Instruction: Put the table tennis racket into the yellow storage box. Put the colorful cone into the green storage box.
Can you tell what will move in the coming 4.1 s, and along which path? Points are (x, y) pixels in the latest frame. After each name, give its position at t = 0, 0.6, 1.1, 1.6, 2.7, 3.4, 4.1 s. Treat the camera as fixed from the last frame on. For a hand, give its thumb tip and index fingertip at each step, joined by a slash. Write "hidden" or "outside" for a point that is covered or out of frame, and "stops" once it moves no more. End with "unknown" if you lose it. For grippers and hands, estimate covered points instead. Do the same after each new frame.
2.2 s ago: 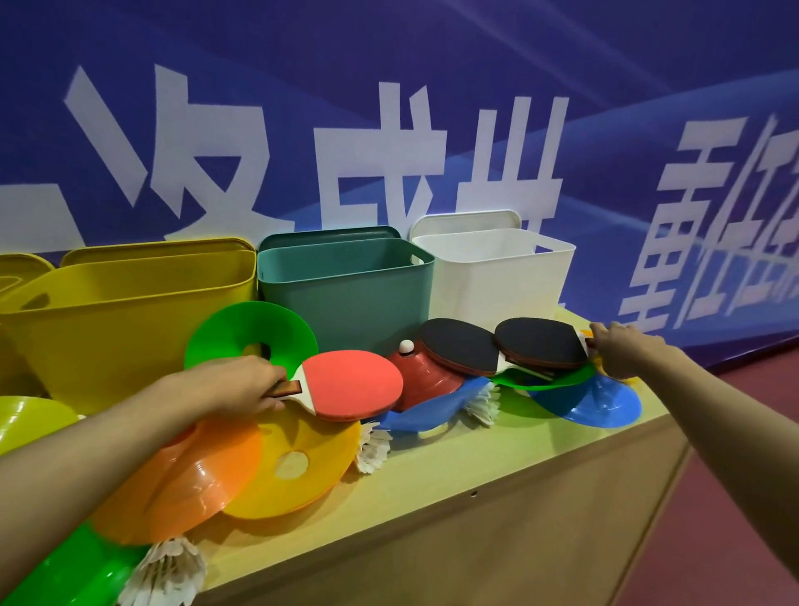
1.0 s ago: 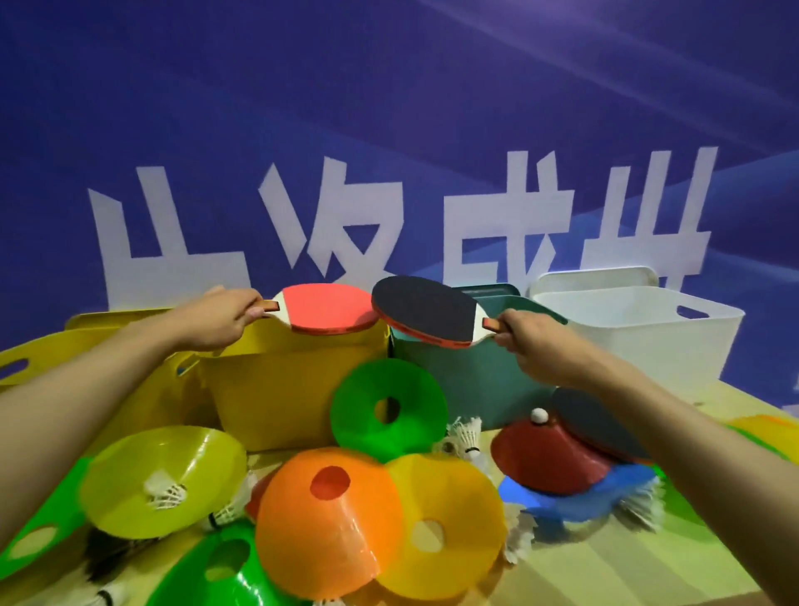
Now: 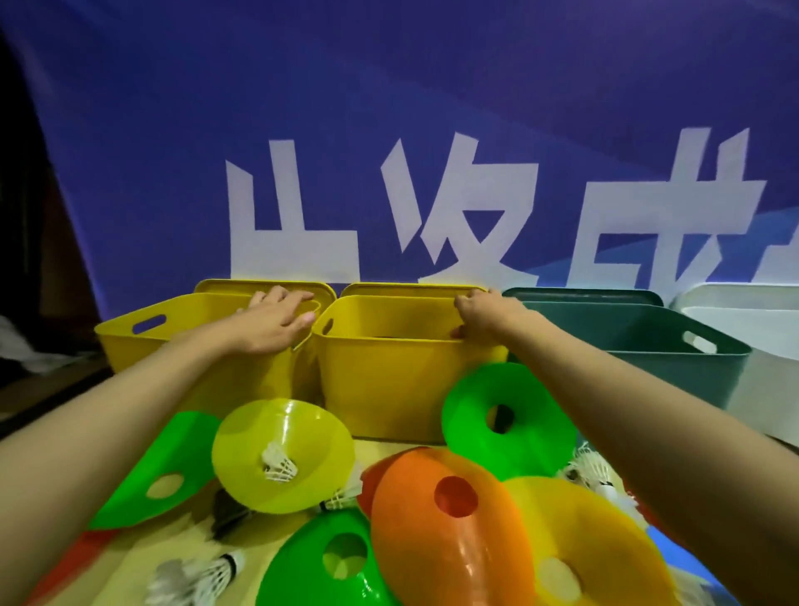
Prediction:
black table tennis racket: (795, 483) (795, 483) (779, 477) (655, 351) hidden hidden hidden
orange disc cone: (452, 527) (452, 527) (452, 527) (452, 527) (452, 527) (507, 462) (608, 279)
left hand: (312, 314)/(308, 296) (523, 350)/(517, 338) (670, 407)/(605, 391) (523, 400)/(489, 387) (364, 488)/(375, 450) (450, 528)/(449, 420) (508, 562)/(523, 546)
right hand: (454, 333)/(461, 313) outside outside (796, 405)/outside (524, 531)/(508, 456) (542, 531)/(547, 455) (607, 293)/(645, 251)

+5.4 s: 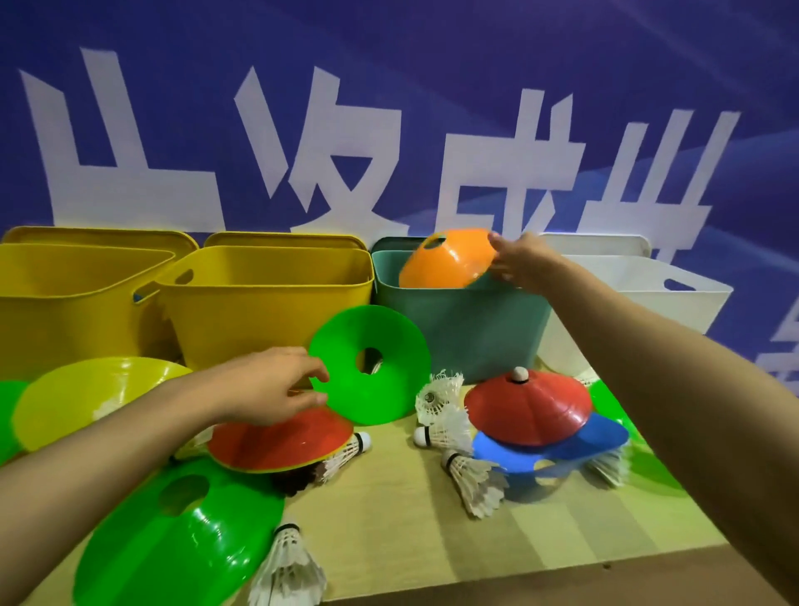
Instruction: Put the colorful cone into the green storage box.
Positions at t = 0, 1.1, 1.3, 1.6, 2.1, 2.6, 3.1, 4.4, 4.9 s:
green disc cone: (370, 362) (372, 317) (384, 266) (445, 213) hidden hidden hidden hidden hidden
red disc cone: (281, 437) (279, 438) (281, 436) (284, 434) (315, 394) (395, 338) (455, 273) hidden hidden
red disc cone: (528, 405) (528, 405) (528, 405) (528, 405) (528, 405) (528, 405) (528, 405) (538, 374) (487, 235)
left hand: (335, 402)/(332, 376) (308, 449)/(306, 398) (309, 449)/(313, 390) (309, 449)/(319, 384) (330, 410)/(339, 338) (363, 376)/(368, 281) (324, 375)/(338, 346) (412, 411)/(417, 415) (380, 411)/(384, 415)
right hand: (488, 235)/(496, 254) (424, 275)/(414, 287) (448, 258)/(444, 246) (484, 225)/(482, 215) (488, 275)/(480, 281) (442, 313)/(444, 318) (484, 268)/(480, 276) (571, 349)/(577, 352) (532, 235)/(522, 244)

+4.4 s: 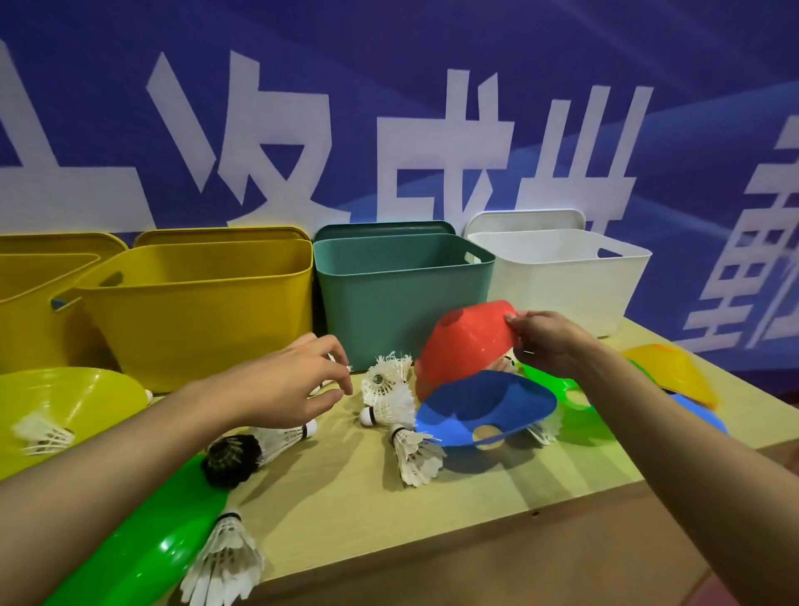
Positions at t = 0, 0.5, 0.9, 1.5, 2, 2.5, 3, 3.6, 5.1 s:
red disc cone: (466, 345) (392, 212) hidden hidden hidden hidden hidden hidden hidden
blue disc cone: (486, 411) (486, 411) (486, 411) (475, 400) (427, 201) hidden hidden hidden hidden
green disc cone: (564, 387) (564, 387) (564, 387) (564, 387) (564, 387) (564, 387) (614, 380) (689, 375) hidden
golden yellow disc cone: (670, 372) (670, 372) (670, 372) (670, 372) (670, 372) (670, 372) (670, 372) (671, 352) hidden
left hand: (348, 392)/(354, 396) (316, 396)/(322, 399) (324, 395)/(330, 398) (333, 396)/(339, 402) (299, 391)/(308, 396) (331, 391)/(337, 397) (414, 393)/(417, 402) (427, 401)/(420, 411) (330, 408)/(341, 410)
right hand: (505, 320)/(508, 322) (457, 214)/(450, 223) (508, 337)/(529, 355) (506, 409)/(500, 405) (455, 172)/(451, 183) (531, 279)/(522, 281) (621, 425)/(618, 387) (712, 371)/(725, 388) (515, 283)/(510, 287)

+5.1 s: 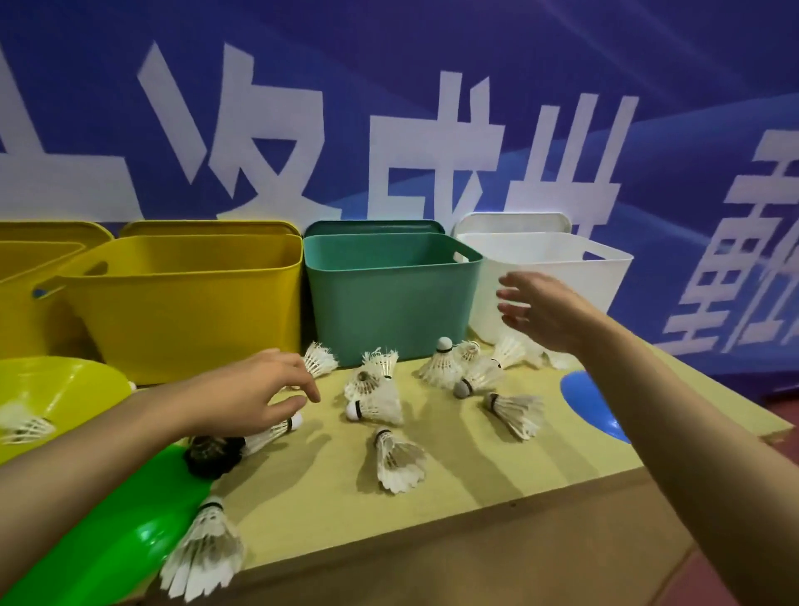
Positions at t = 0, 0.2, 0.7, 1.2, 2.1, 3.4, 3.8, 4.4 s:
blue disc cone: (593, 404) (593, 404) (637, 386) (391, 219) hidden hidden hidden hidden
lime yellow disc cone: (52, 402) (52, 402) (52, 402) (52, 402) (52, 402) (222, 202) hidden hidden
left hand: (313, 400)/(324, 402) (350, 403)/(356, 409) (374, 400)/(374, 409) (267, 409)/(277, 414) outside (78, 480)/(109, 451) (88, 522)/(99, 497) outside/(5, 509)
right hand: (498, 281)/(493, 285) (605, 367)/(615, 360) (619, 372)/(635, 383) (407, 204)/(422, 219) (77, 371)/(117, 352) (344, 216)/(340, 226) (376, 321)/(367, 329) (73, 532)/(82, 478)

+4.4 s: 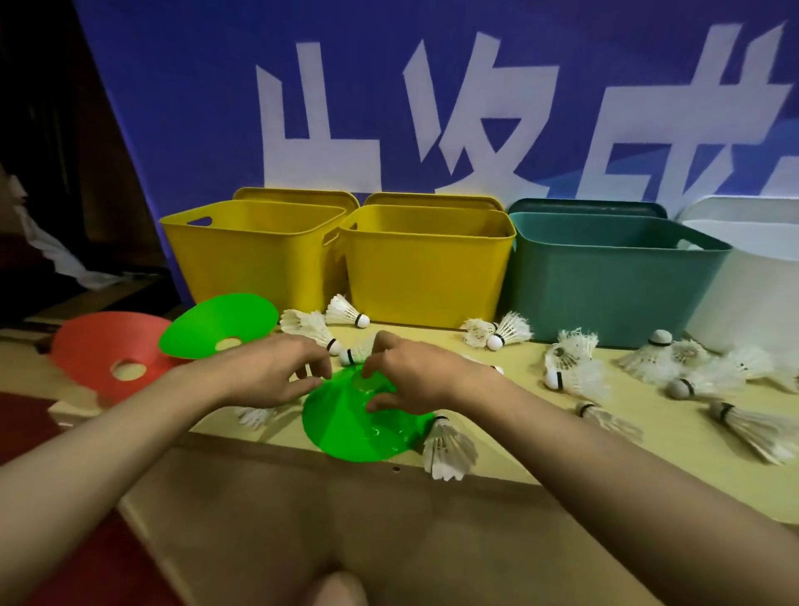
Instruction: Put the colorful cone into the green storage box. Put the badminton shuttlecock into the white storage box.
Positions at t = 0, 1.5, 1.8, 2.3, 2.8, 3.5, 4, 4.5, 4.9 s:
green disc cone: (220, 326) (220, 326) (239, 320) (227, 329) (233, 320) (359, 299) hidden hidden hidden
red disc cone: (116, 355) (116, 355) (116, 355) (116, 355) (126, 351) (355, 251) (604, 199) hidden hidden
left hand: (326, 379)/(331, 376) (332, 327)/(339, 327) (249, 333)/(252, 320) (173, 347)/(179, 337) (114, 383)/(119, 375) (318, 237)/(317, 196) (439, 281)/(448, 279) (474, 328)/(481, 332) (546, 445)/(541, 418)
right hand: (368, 404)/(367, 371) (564, 224)/(564, 231) (449, 252)/(449, 251) (266, 343)/(264, 347) (244, 340)/(242, 347) (372, 237)/(369, 222) (635, 209)/(639, 188) (691, 283)/(678, 285) (761, 446)/(782, 417)

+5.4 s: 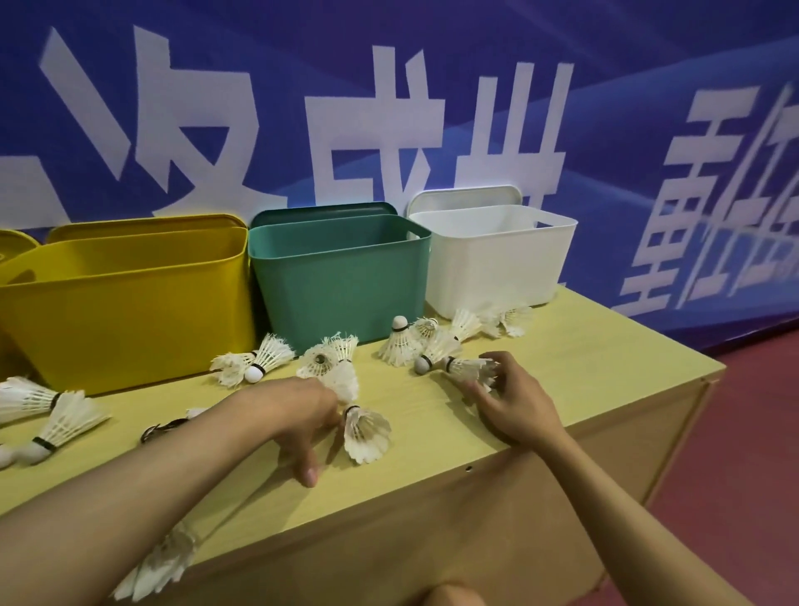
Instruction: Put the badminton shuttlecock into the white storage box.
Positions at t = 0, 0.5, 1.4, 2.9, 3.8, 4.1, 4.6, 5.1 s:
white feather shuttlecock: (472, 372) (470, 194) hidden hidden hidden hidden hidden hidden
white feather shuttlecock: (437, 352) (437, 352) (437, 352) (437, 352) (437, 352) (429, 325) (456, 197) hidden
left hand: (315, 487)/(329, 427) (315, 484)/(313, 434) (316, 482)/(312, 437) (325, 472)/(319, 436) (415, 341)/(394, 318) (427, 331)/(402, 338) (452, 200)/(432, 209) (448, 223)/(446, 225)
right hand: (463, 379)/(483, 356) (463, 189)/(492, 180) (491, 323)/(497, 302) (455, 317)/(475, 301) (440, 347)/(439, 346) (460, 316)/(456, 319) (510, 264)/(516, 237) (444, 345)/(421, 316)

